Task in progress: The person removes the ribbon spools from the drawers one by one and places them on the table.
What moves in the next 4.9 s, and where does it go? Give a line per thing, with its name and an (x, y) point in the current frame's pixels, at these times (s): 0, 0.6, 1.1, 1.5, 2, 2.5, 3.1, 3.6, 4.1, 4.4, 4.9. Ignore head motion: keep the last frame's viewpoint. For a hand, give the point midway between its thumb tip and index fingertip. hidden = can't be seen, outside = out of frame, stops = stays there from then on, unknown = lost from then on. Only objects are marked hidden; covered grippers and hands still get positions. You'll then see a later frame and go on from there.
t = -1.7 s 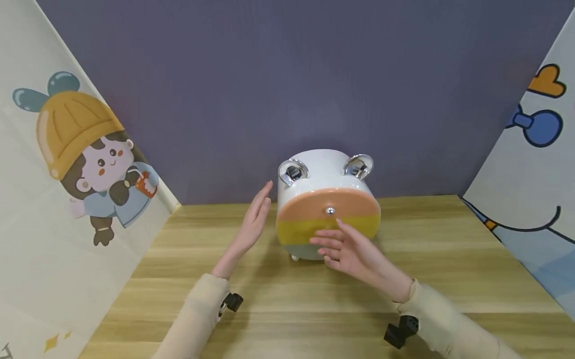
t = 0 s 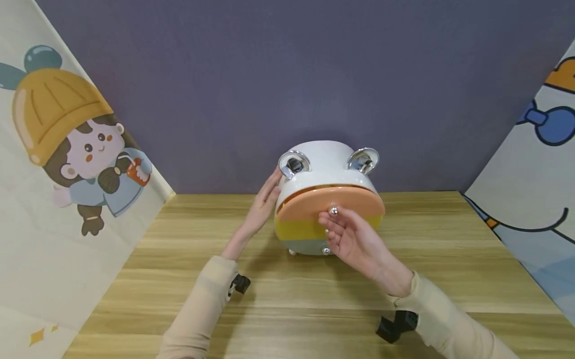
peach-orange drawer: (331, 204) (334, 213) (336, 221) (338, 228) (338, 234) (341, 243) (341, 252) stops
right hand: (336, 210) (338, 219) (341, 230) (342, 237) (344, 245) (347, 254) (347, 265) (342, 284) (387, 265) (363, 211) (342, 221)

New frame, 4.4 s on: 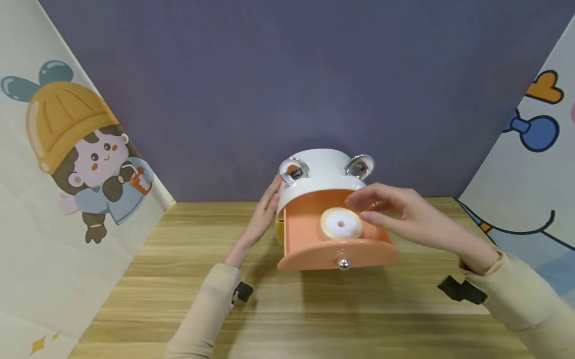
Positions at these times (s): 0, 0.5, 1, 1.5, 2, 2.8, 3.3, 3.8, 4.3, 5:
cream ribbon spool: (341, 224) (341, 224) (340, 224) (347, 220) (372, 213) (421, 229) (414, 260) (407, 270) (403, 277) (400, 282)
right hand: (360, 212) (341, 223) (339, 227) (348, 223) (372, 216) (426, 230) (416, 261) (407, 270) (404, 278) (399, 286)

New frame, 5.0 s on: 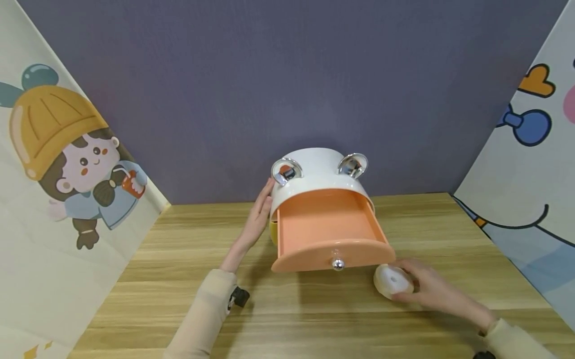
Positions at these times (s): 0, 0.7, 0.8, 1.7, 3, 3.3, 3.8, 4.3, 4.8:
peach-orange drawer: (335, 255) (335, 255) (335, 255) (335, 255) (333, 237) (330, 231) (327, 221) (324, 211) (322, 205)
cream ribbon spool: (394, 281) (392, 284) (393, 284) (368, 276) stops
right hand: (394, 284) (391, 288) (391, 288) (367, 288) (337, 246) (333, 241) (328, 228) (325, 217) (324, 213)

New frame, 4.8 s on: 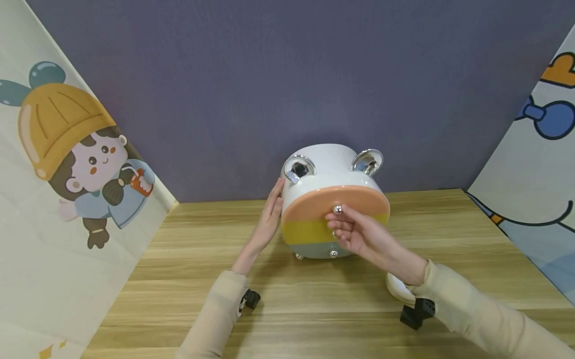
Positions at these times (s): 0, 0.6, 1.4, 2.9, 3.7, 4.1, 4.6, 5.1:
yellow drawer: (325, 230) (325, 230) (325, 230) (339, 235) (343, 250) (344, 258) (347, 269) (348, 275)
right hand: (339, 211) (341, 225) (336, 240) (338, 241) (342, 257) (343, 266) (347, 279) (349, 285)

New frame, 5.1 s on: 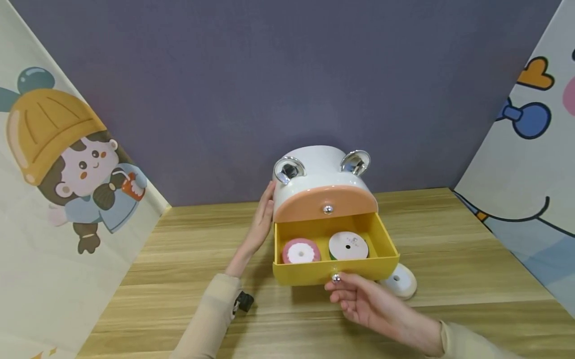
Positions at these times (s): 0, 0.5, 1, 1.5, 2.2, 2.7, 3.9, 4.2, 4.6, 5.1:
pink ribbon spool: (301, 253) (301, 253) (301, 253) (301, 253) (301, 253) (301, 253) (301, 258) (310, 253) (334, 249) (397, 245)
right hand: (339, 282) (340, 290) (339, 295) (349, 315) (308, 245) (304, 262) (310, 253) (320, 248) (345, 244) (400, 244)

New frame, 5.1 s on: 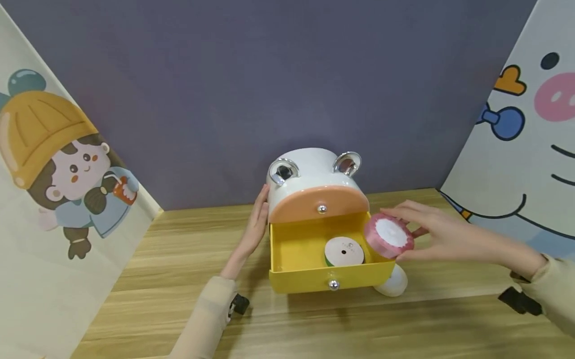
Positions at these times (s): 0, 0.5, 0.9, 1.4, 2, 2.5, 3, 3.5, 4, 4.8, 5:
pink ribbon spool: (389, 235) (431, 258) (435, 267) (439, 273) stops
right hand: (391, 240) (433, 263) (438, 271) (440, 279) (440, 283) (443, 282) (437, 233) (367, 230) (347, 247) (344, 252) (342, 253)

